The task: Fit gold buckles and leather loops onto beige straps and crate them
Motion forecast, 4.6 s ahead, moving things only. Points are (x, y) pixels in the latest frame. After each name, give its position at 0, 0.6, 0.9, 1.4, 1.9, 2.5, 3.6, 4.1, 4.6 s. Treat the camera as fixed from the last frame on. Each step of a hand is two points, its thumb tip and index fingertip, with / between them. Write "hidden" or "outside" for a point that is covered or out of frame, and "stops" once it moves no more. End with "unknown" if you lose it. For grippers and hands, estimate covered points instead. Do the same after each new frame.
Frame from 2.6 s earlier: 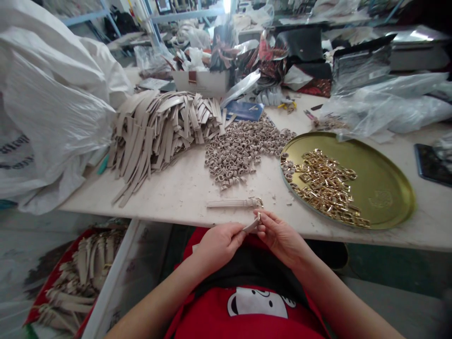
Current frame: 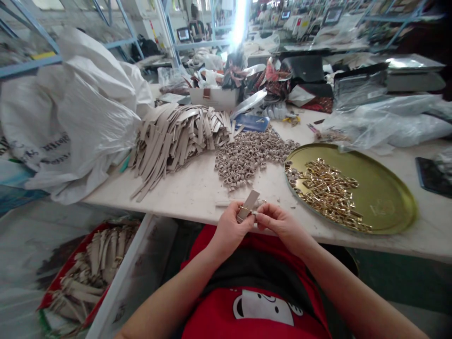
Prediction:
beige leather strap: (247, 206) (249, 215) (249, 216) (255, 214) (255, 221) (253, 230) (255, 218) (257, 233) (260, 248)
gold buckle: (248, 209) (247, 219) (239, 221) hidden hidden (250, 233) (248, 218) (263, 227) (276, 243)
beige leather loop: (258, 215) (258, 225) (260, 213) (261, 211) (257, 217) (263, 223) (253, 218) (258, 231) (263, 248)
left hand: (255, 217)/(250, 211) (253, 225)/(249, 222) (245, 219)/(244, 230) (250, 221)/(247, 231) (254, 226)/(252, 235) (247, 238)/(251, 235) (251, 219)/(248, 232) (261, 232)/(252, 230) (264, 260)/(264, 246)
right hand: (256, 215)/(260, 219) (259, 221)/(257, 226) (261, 211)/(260, 216) (262, 208)/(259, 213) (260, 214)/(260, 221) (264, 221)/(262, 228) (261, 217)/(257, 223) (261, 232)/(264, 237) (264, 244)/(264, 242)

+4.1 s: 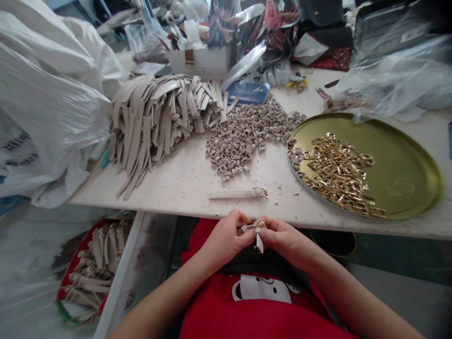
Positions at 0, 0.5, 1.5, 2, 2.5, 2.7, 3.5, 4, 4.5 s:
beige leather strap: (254, 232) (258, 246) (254, 250) (254, 237) (256, 237) (255, 240) (256, 231) (228, 198) (236, 189)
gold buckle: (261, 225) (276, 240) (271, 253) (272, 240) (274, 242) (275, 243) (266, 228) hidden hidden
beige leather loop: (255, 229) (261, 247) (257, 251) (258, 237) (259, 238) (256, 241) (258, 231) hidden hidden
left hand: (258, 230)/(249, 227) (262, 263)/(262, 245) (255, 261)/(261, 250) (258, 239)/(258, 246) (261, 245)/(254, 256) (258, 244)/(253, 258) (257, 237)/(252, 246) (194, 160)/(195, 158) (186, 164)/(185, 167)
right hand: (258, 233)/(262, 235) (262, 245)/(263, 240) (257, 254)/(254, 250) (259, 236)/(255, 235) (261, 239)/(259, 239) (261, 239)/(258, 233) (266, 229)/(258, 223) (245, 201)/(238, 189) (248, 193)/(245, 179)

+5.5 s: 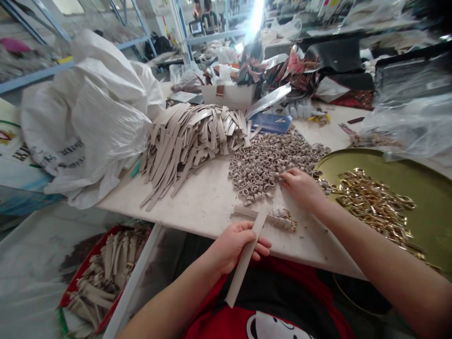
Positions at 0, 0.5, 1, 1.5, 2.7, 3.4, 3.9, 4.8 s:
beige leather strap: (246, 256) (234, 205) (279, 279) (265, 278) (275, 249) (285, 278) (289, 270) (277, 231)
beige leather loop: (280, 177) (286, 204) (295, 243) (287, 259) (280, 246) (288, 275) (292, 269) (271, 235)
left hand: (258, 241)/(265, 235) (244, 208)/(249, 202) (281, 289)/(307, 315) (280, 264)/(277, 244) (276, 254)/(273, 267) (283, 291)/(279, 302) (281, 274)/(276, 285) (278, 235)/(272, 246)
right hand: (283, 181)/(278, 178) (286, 202)/(289, 201) (298, 244)/(288, 232) (285, 259)/(282, 261) (284, 248)/(279, 241) (291, 281)/(285, 272) (303, 271)/(294, 277) (327, 216)/(318, 216)

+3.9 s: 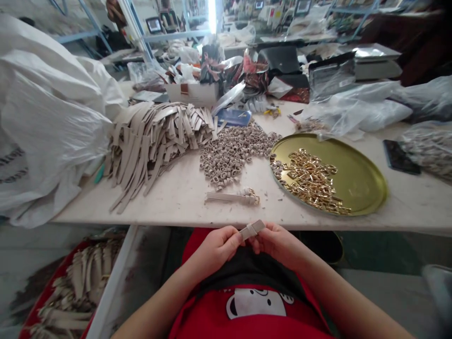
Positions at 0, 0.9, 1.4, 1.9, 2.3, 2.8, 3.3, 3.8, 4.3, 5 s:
beige leather strap: (249, 232) (240, 205) (241, 212) (237, 217) (254, 211) (255, 228) (249, 238) (240, 231) (241, 233) (262, 192)
beige leather loop: (251, 230) (235, 210) (236, 217) hidden hidden hidden hidden hidden hidden hidden
gold buckle: hidden hidden hidden hidden hidden hidden hidden hidden (284, 183) (268, 198)
heap of gold buckles: (310, 178) (310, 178) (310, 178) (306, 180) (308, 186) (300, 179) stops
left hand: (242, 235)/(241, 247) (239, 207)/(237, 219) (238, 213)/(235, 226) (237, 218)/(232, 232) (255, 211)/(249, 226) (255, 231)/(248, 244) (250, 241)/(247, 249) (238, 232)/(236, 242) (238, 233)/(236, 243) (267, 198)/(264, 203)
right hand: (257, 228)/(252, 236) (275, 187)/(272, 189) (276, 172)/(275, 174) (316, 142)/(310, 144) (294, 162)/(285, 162) (310, 205)/(314, 181) (304, 179)/(301, 177) (284, 184)/(289, 189) (282, 186)/(287, 188) (270, 200)/(270, 211)

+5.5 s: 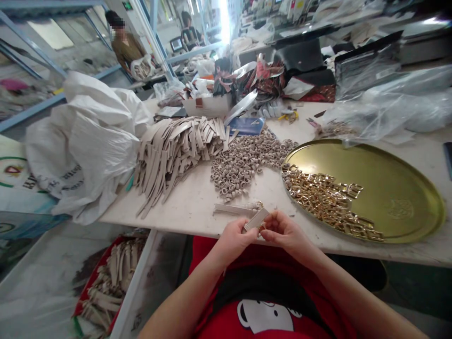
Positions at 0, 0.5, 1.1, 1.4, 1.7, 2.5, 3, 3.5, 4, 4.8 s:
beige leather strap: (254, 222) (256, 252) (265, 277) (266, 259) (254, 237) (256, 249) (243, 220) (239, 214) (245, 232) (250, 240)
gold buckle: (263, 227) (266, 239) (258, 280) (256, 261) (247, 240) (248, 247) hidden hidden hidden (242, 238)
beige leather loop: hidden hidden hidden hidden hidden hidden hidden (259, 174) (253, 229) (248, 241)
left hand: (258, 230)/(257, 234) (252, 260)/(253, 268) (264, 293)/(257, 293) (263, 268)/(255, 272) (253, 244)/(247, 249) (256, 253)/(245, 262) (240, 223)/(240, 230) (239, 217)/(238, 224) (244, 236)/(245, 244) (245, 244)/(245, 236)
right hand: (261, 232)/(266, 225) (270, 243)/(267, 233) (266, 281)/(264, 282) (264, 261)/(266, 266) (254, 236)/(256, 244) (257, 250)/(259, 255) (262, 170)/(259, 170) (259, 178)/(260, 179) (255, 231)/(257, 234) (258, 231)/(251, 241)

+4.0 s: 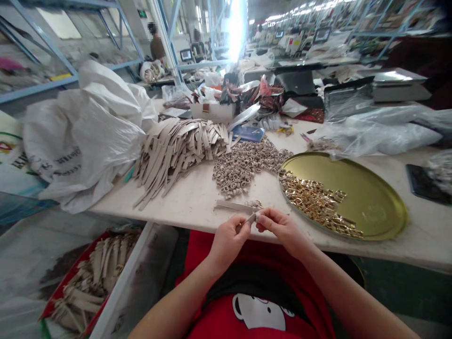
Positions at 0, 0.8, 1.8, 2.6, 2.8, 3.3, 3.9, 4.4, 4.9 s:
beige leather strap: (249, 220) (253, 229) (257, 250) (242, 269) (239, 266) (235, 268) (231, 266) (237, 271) (250, 273)
beige leather loop: hidden hidden hidden (258, 256) (257, 254) (254, 261) (253, 261) (253, 264) (253, 274)
gold buckle: hidden (245, 228) (269, 241) (271, 241) (273, 242) (274, 253) (270, 257) (274, 263) (277, 273)
beige leather loop: (258, 217) (251, 230) (259, 249) (263, 251) (265, 250) (260, 258) (259, 260) (259, 264) (259, 274)
left hand: (249, 223)/(248, 232) (248, 232)/(247, 226) (263, 251)/(255, 252) (257, 257)/(255, 259) (254, 254)/(256, 251) (260, 269)/(255, 262) (256, 266)/(252, 266) (260, 269)/(253, 268) (252, 272)/(251, 274)
right hand: (260, 217)/(260, 223) (262, 219)/(254, 230) (262, 244)/(260, 240) (265, 244)/(264, 245) (268, 242)/(267, 244) (265, 253)/(266, 256) (262, 256)/(263, 258) (261, 263)/(264, 264) (261, 271)/(266, 272)

